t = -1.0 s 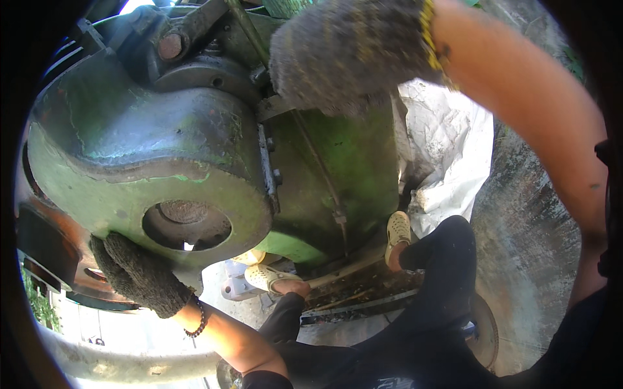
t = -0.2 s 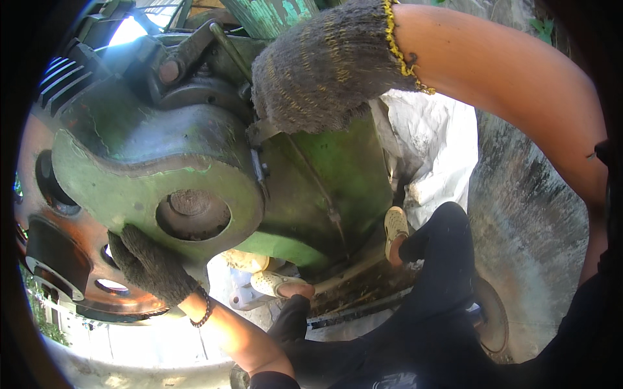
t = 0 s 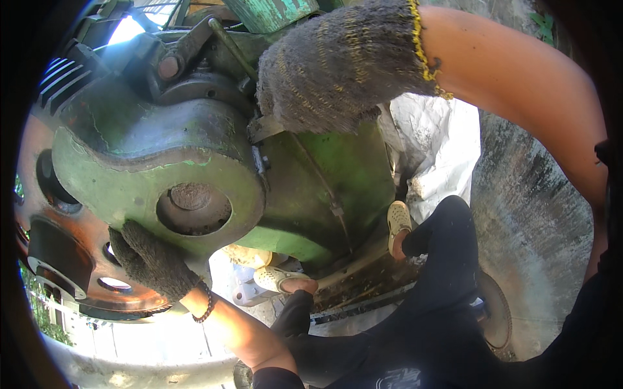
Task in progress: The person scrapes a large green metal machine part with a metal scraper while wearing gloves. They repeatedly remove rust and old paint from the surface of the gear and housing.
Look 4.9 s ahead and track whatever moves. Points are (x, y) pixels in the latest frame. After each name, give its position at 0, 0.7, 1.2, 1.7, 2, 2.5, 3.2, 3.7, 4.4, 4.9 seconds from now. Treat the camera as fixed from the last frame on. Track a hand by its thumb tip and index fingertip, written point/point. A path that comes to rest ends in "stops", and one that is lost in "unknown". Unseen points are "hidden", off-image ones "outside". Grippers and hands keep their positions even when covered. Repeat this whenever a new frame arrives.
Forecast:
flat metal scraper: (268, 127) (279, 143) (309, 184) (268, 111) (262, 121) (280, 149) (344, 200) (289, 110) (288, 140) (298, 169)
right hand: (303, 110)/(281, 115) (315, 139)/(303, 129) (352, 192)/(326, 170) (313, 126)/(291, 114) (304, 133)/(281, 119) (356, 172)/(311, 145) (367, 214)/(344, 179) (318, 119)/(291, 97) (320, 149)/(289, 128) (346, 176)/(307, 155)

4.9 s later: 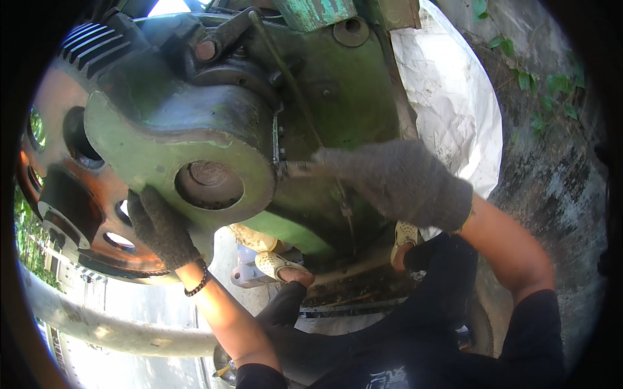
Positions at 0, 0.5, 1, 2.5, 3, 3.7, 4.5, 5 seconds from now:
flat metal scraper: (309, 169) (341, 157) (303, 118) (349, 221) (314, 184) (297, 140) (289, 173) (306, 175)
left hand: (149, 193)/(139, 186) (147, 190)/(143, 184) (144, 197)/(139, 190) (147, 194)/(140, 187) (144, 198)/(134, 197) (135, 202)/(123, 198) (140, 201)/(126, 197) (148, 188)/(135, 184)
right hand: (354, 184)/(319, 157) (367, 176)/(347, 150) (329, 123)/(304, 104) (362, 241)/(352, 215) (341, 201)/(321, 179) (334, 157)/(310, 131) (354, 181)/(322, 159) (337, 223)/(323, 186)

